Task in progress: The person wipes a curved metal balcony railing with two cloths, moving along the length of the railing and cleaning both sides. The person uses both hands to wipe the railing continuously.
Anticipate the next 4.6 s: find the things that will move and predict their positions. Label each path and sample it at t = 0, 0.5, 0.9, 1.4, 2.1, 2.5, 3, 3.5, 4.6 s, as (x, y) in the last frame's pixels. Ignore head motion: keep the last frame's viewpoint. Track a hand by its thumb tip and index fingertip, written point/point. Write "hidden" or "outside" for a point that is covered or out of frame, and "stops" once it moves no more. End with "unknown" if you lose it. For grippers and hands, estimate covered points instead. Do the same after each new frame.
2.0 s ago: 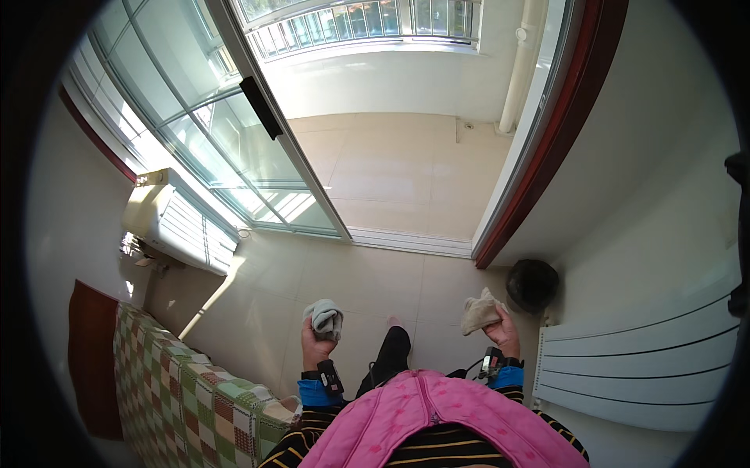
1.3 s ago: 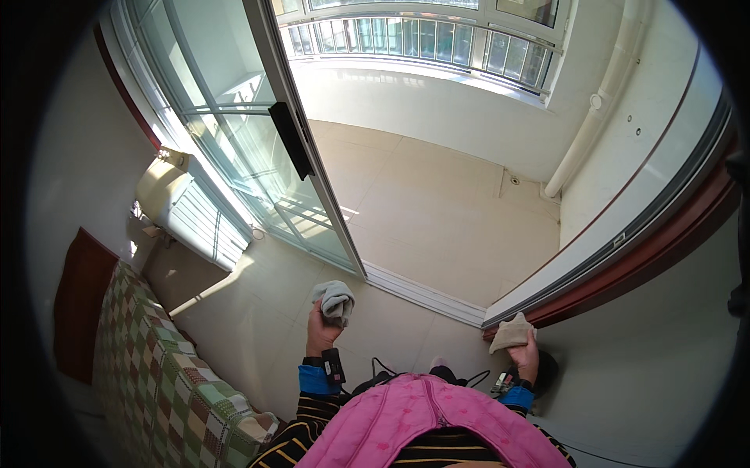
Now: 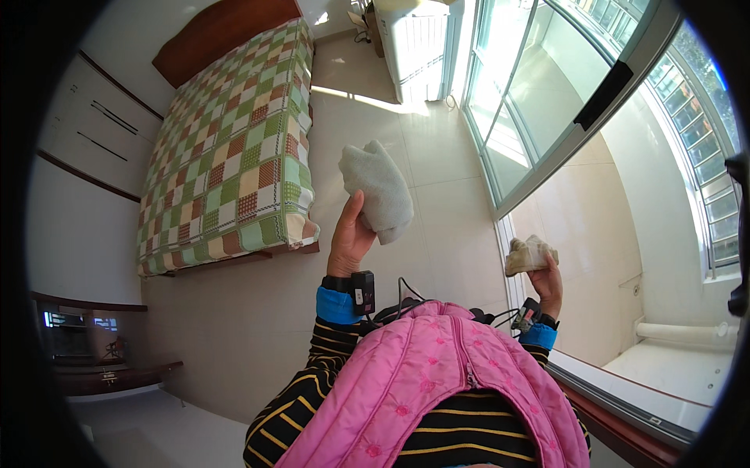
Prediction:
light grey cloth: (379, 192) (321, 221) (328, 216) (376, 203) (476, 197) (545, 211) (592, 188) (596, 178) (630, 163)
beige cloth: (529, 255) (491, 208) (492, 206) (542, 258) (574, 310) (577, 341) (595, 335) (600, 324) (646, 274)
left hand: (357, 191)/(371, 178) (318, 226)/(314, 207) (324, 226)/(322, 207) (365, 197)/(370, 187) (473, 180)/(480, 184) (547, 195)/(547, 198) (593, 171)/(596, 180) (595, 163)/(598, 173) (629, 150)/(630, 156)
right hand: (547, 251)/(537, 242) (506, 192)/(492, 189) (508, 187)/(493, 184) (560, 252)/(550, 242) (590, 316)/(586, 306) (587, 350)/(585, 341) (605, 345)/(601, 339) (611, 334)/(607, 329) (657, 278)/(651, 276)

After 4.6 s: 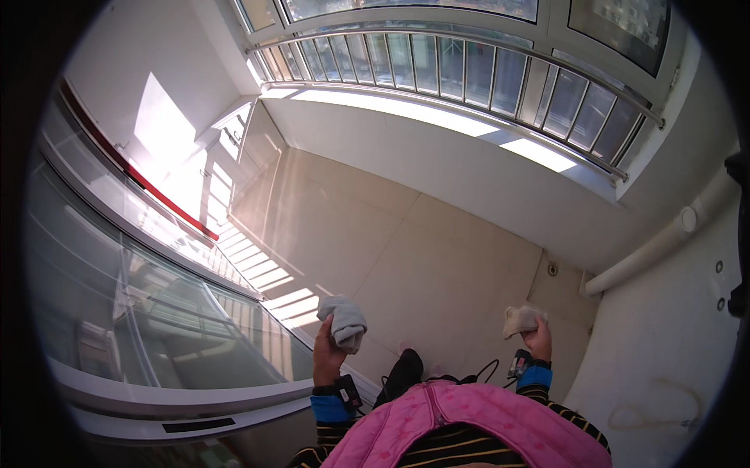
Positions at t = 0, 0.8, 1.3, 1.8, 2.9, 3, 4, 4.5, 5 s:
light grey cloth: (345, 323) (341, 213) (307, 248) (313, 200) (366, 106) (363, 103) (401, 35) (482, 43) (501, 47)
beige cloth: (521, 321) (529, 263) (510, 223) (535, 136) (568, 70) (567, 69) (553, 62) stops
left hand: (327, 315)/(341, 309) (332, 212)/(340, 205) (294, 245)/(301, 238) (301, 193)/(307, 189) (359, 102)/(363, 104) (356, 97)/(359, 99) (395, 41)/(393, 32) (480, 50)/(484, 40) (501, 53)/(506, 46)
right hand: (538, 313)/(531, 310) (550, 259)/(544, 258) (525, 214)/(520, 217) (548, 129)/(546, 132) (548, 69)/(554, 67) (546, 67)/(553, 68) (533, 57)/(538, 61) stops

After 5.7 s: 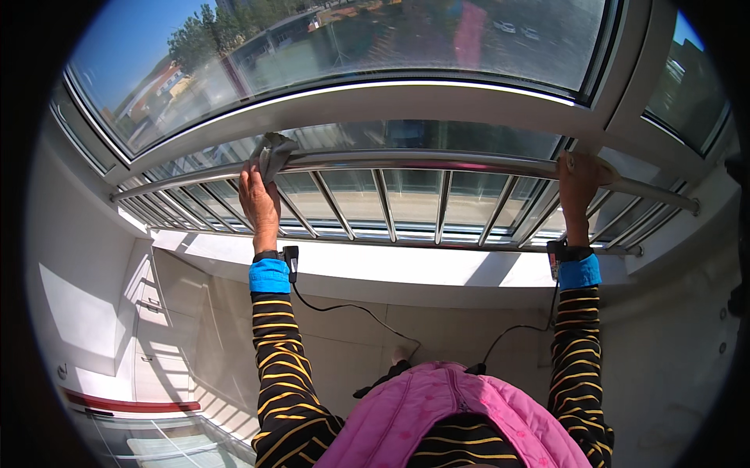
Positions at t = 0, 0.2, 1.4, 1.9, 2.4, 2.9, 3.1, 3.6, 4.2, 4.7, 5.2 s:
light grey cloth: (270, 156) (264, 157) (439, 151) (443, 146) (426, 144) (436, 143) (455, 140) (471, 139) (459, 138) (456, 141) (467, 139)
beige cloth: (595, 171) (594, 171) (594, 170) (587, 168) (585, 163) (578, 155) (576, 154) (647, 181) (686, 204) (691, 206) (679, 203)
left hand: (269, 178)/(259, 159) (258, 181)/(248, 166) (470, 177)/(458, 140) (441, 163)/(439, 140) (419, 158)/(420, 128) (448, 144)/(423, 128) (469, 142)/(439, 126) (477, 145)/(450, 128) (459, 145)/(442, 131) (455, 149)/(442, 132) (465, 146)/(452, 132)
right hand: (560, 155)/(568, 158) (560, 154)/(569, 156) (562, 152)/(568, 155) (549, 152)/(556, 157) (534, 154)/(543, 153) (528, 162)/(536, 154) (526, 164)/(533, 151) (615, 177)/(622, 167) (670, 183)/(673, 183) (678, 182)/(681, 188) (659, 181)/(660, 186)

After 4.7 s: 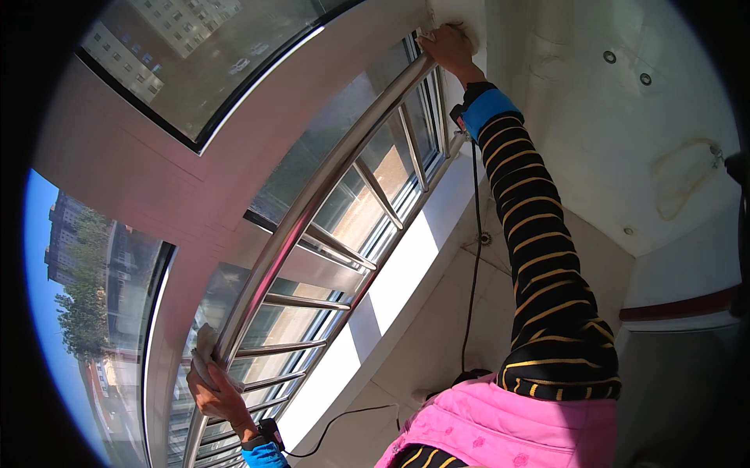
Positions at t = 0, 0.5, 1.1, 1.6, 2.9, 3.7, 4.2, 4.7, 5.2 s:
light grey cloth: (204, 353) (205, 345) (205, 335) (212, 332) (212, 329) (194, 392) (182, 431) (188, 423) (196, 372)
beige cloth: (457, 36) (435, 59) (295, 216) (298, 225) (254, 252) (265, 258) (268, 260) (273, 251) (237, 314)
left hand: (208, 365)/(194, 359) (207, 356)/(195, 353) (209, 342)/(194, 339) (212, 336)/(204, 336) (211, 333)/(207, 334) (190, 392)/(192, 396) (170, 429)/(179, 436) (180, 421)/(181, 424) (201, 368)/(205, 374)
right hand: (415, 40)/(426, 37) (387, 76)/(396, 76) (260, 275)/(255, 266) (261, 262)/(266, 259) (221, 308)/(229, 293) (235, 288)/(250, 275) (235, 285)/(246, 273) (238, 273)/(252, 262) (224, 349)/(212, 334)

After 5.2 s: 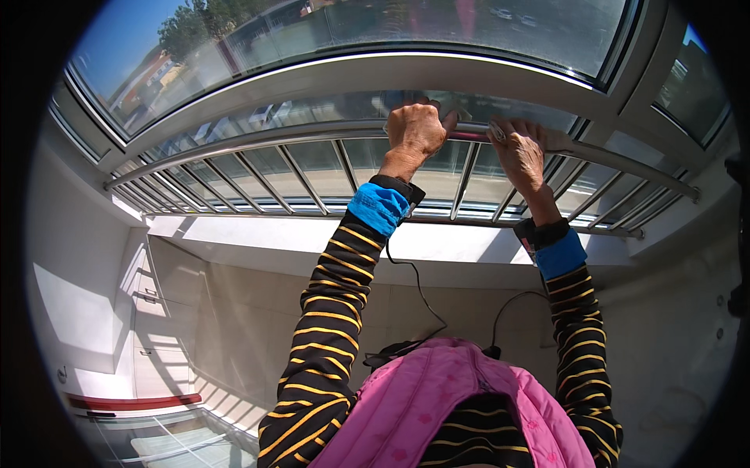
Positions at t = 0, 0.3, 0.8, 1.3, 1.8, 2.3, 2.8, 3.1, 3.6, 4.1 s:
light grey cloth: (436, 110) (443, 111) (442, 116) (444, 116) (457, 115) (347, 108) (236, 136) (209, 146) (241, 143) (338, 126)
beige cloth: (547, 139) (520, 136) (488, 136) (506, 137) (517, 135) (534, 132) (540, 142) (529, 144) (526, 144) (517, 142)
left hand: (461, 115)/(428, 121) (468, 113)/(438, 122) (456, 110)/(431, 108) (453, 111)/(428, 115) (470, 115)/(446, 121) (353, 105)/(340, 119) (227, 131)/(224, 140) (197, 136)/(195, 148) (232, 127)/(227, 136) (340, 113)/(323, 119)
right hand: (488, 134)/(494, 118) (460, 149)/(468, 114) (481, 116)/(479, 111) (467, 126)/(473, 129) (484, 127)/(486, 117) (508, 120)/(514, 123) (515, 129)/(518, 129) (507, 129)/(510, 133) (496, 125)/(501, 126) (487, 122)/(490, 126)

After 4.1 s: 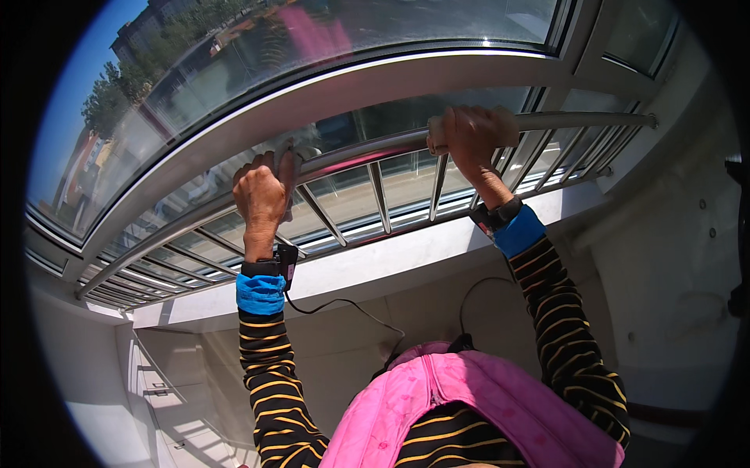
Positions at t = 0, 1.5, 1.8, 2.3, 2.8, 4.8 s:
light grey cloth: (292, 167) (203, 199) (210, 198) (270, 319) (278, 328) (248, 198)
left hand: (290, 153)/(273, 163) (196, 194)/(191, 205) (201, 195)/(198, 203) (255, 318)/(262, 305) (275, 339)/(274, 331) (243, 222)/(252, 209)

